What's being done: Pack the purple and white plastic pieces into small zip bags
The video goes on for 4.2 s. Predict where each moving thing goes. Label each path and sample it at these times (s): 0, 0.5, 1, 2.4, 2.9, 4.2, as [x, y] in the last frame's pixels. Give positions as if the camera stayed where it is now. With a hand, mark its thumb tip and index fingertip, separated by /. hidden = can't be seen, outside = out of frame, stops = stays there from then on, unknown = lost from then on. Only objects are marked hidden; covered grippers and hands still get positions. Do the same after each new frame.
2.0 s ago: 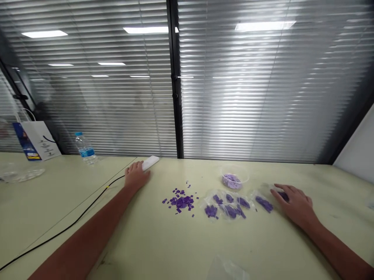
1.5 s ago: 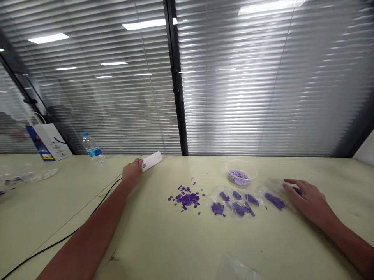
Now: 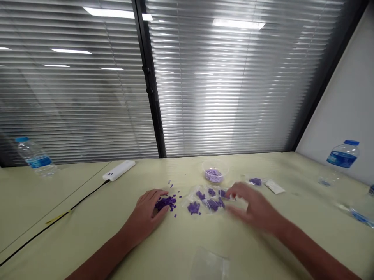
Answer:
clear zip bag: [210, 266] [206, 246] [189, 246] [194, 242] [194, 234] [194, 236]
pile of loose dark purple pieces: [167, 203] [160, 196] [166, 205] [166, 207] [165, 204] [163, 202]
left hand: [167, 206]/[169, 195] [176, 223]/[183, 211] [162, 210]/[169, 204] [172, 210]/[175, 200] [175, 199]/[175, 185] [174, 199]/[170, 202]
right hand: [233, 203]/[230, 196] outside/[193, 266] [195, 265]/[183, 251] [184, 266]/[184, 239] [185, 250]/[184, 231] [184, 256]/[184, 234]

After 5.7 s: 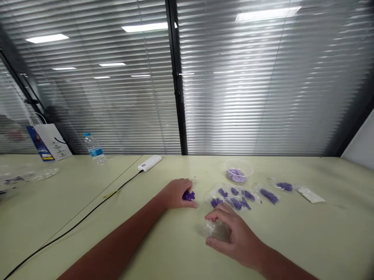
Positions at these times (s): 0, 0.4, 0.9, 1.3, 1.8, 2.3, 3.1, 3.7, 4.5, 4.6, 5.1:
clear zip bag: [217, 229] [217, 228] [217, 228] [217, 227] [218, 225] [218, 220] [218, 215] [225, 207] stops
pile of loose dark purple pieces: [189, 195] [189, 194] [187, 195] [187, 193] [188, 194] [198, 194] [203, 219] [203, 226] [189, 200] [189, 200] [189, 204]
left hand: [197, 208]/[188, 193] [196, 196]/[188, 194] [195, 201]/[182, 195] [192, 194]/[183, 195] [193, 194]/[185, 198] [205, 191]/[197, 201] [211, 198]/[208, 209] [207, 207]/[207, 209] [193, 197]/[195, 184] [191, 196]/[194, 186] [188, 187]/[196, 187]
right hand: [210, 243]/[209, 225] [209, 241]/[208, 223] [210, 240]/[209, 223] [210, 238]/[209, 223] [210, 236]/[209, 221] [211, 226]/[210, 216] [213, 218]/[211, 216] [224, 206]/[218, 198] [224, 210]/[219, 200] stops

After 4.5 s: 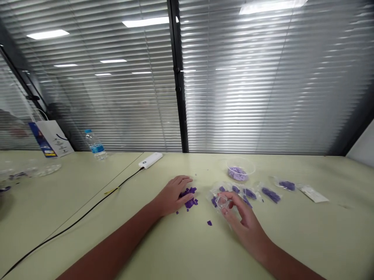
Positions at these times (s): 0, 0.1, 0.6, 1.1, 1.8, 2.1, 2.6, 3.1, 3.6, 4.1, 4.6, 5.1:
clear zip bag: [225, 205] [225, 204] [225, 204] [223, 205] [222, 207] [215, 217] [217, 215] [227, 199] [225, 202] stops
pile of loose dark purple pieces: [189, 198] [190, 197] [189, 201] [189, 200] [189, 201] [197, 203] [193, 205] [188, 200] [196, 205] [190, 203] stops
left hand: [193, 195]/[196, 182] [192, 194]/[195, 183] [189, 185]/[197, 185] [195, 209]/[198, 195] [191, 197]/[190, 200] [205, 205]/[206, 205] [205, 204]/[213, 205] [216, 254]/[231, 227] [196, 246]/[202, 218] [192, 228]/[196, 214] [176, 245]/[190, 217] [191, 190]/[189, 190]
right hand: [225, 208]/[220, 198] [224, 208]/[219, 198] [224, 207]/[220, 198] [222, 210]/[218, 200] [218, 213]/[215, 204] [211, 224]/[210, 212] [212, 222]/[209, 209] [226, 200]/[222, 194] [223, 204]/[219, 198] stops

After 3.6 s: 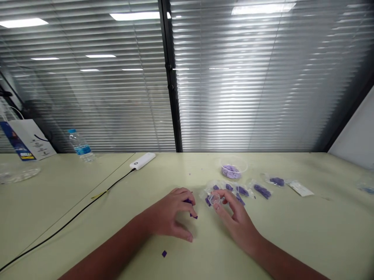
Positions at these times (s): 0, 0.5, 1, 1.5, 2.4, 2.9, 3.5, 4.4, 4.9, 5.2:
clear zip bag: [219, 201] [216, 202] [216, 204] [216, 202] [215, 203] [215, 203] [215, 203] [212, 213] [223, 191] [224, 193]
pile of loose dark purple pieces: [189, 205] [183, 204] [184, 204] [183, 202] [182, 201] [182, 200] [181, 201] [192, 208] [183, 201] [195, 211]
left hand: [190, 247]/[196, 219] [186, 229]/[190, 215] [169, 248]/[184, 218] [184, 191]/[183, 190] [184, 210]/[183, 195] [185, 201]/[182, 202] [183, 197]/[179, 200] [194, 203]/[200, 201] [206, 246]/[216, 232] [200, 221]/[202, 222]
right hand: [217, 203]/[213, 197] [214, 206]/[211, 199] [214, 208]/[210, 200] [215, 206]/[212, 200] [214, 207]/[211, 200] [214, 207]/[210, 201] [213, 207]/[210, 200] [208, 218]/[205, 204] [223, 195]/[219, 185] [220, 196]/[218, 185]

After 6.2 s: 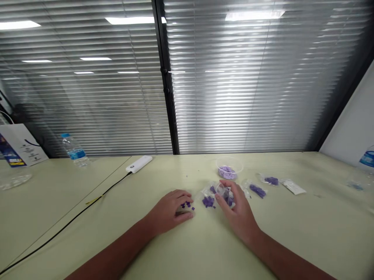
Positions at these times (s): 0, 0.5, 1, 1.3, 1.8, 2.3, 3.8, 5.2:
clear zip bag: [227, 195] [232, 196] [245, 199] [245, 199] [245, 199] [245, 199] [243, 194] [197, 207]
pile of loose dark purple pieces: [186, 206] [180, 207] [179, 207] stops
left hand: [192, 215]/[193, 204] [189, 213]/[194, 199] [188, 216]/[192, 198] [186, 204]/[188, 202] [186, 210]/[189, 209] [183, 194]/[184, 197] [179, 189]/[173, 194] [176, 212]/[180, 204]
right hand: [219, 195]/[221, 184] [225, 194]/[222, 183] [214, 211]/[209, 212] [209, 226]/[211, 237] [211, 221]/[212, 230] [262, 173]/[260, 169] [233, 196]/[239, 189] [185, 216]/[187, 194]

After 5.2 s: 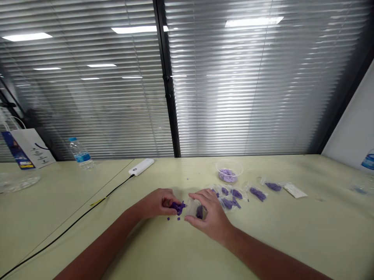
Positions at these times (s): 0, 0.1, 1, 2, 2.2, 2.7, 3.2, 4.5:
clear zip bag: [196, 209] [197, 209] [197, 209] [206, 201] [205, 202] [196, 212] [197, 213] [201, 207]
left hand: [177, 214]/[181, 206] [179, 213]/[180, 209] [189, 204]/[190, 203] [198, 248]/[207, 230] [188, 214]/[189, 213] [186, 209]/[181, 215] [185, 211]/[181, 216] [180, 209]/[181, 210]
right hand: [185, 219]/[188, 196] [187, 218]/[189, 198] [187, 219]/[188, 199] [204, 196]/[204, 187] [200, 201]/[200, 190] [187, 227]/[187, 203] [190, 225]/[191, 206] [194, 212]/[195, 199]

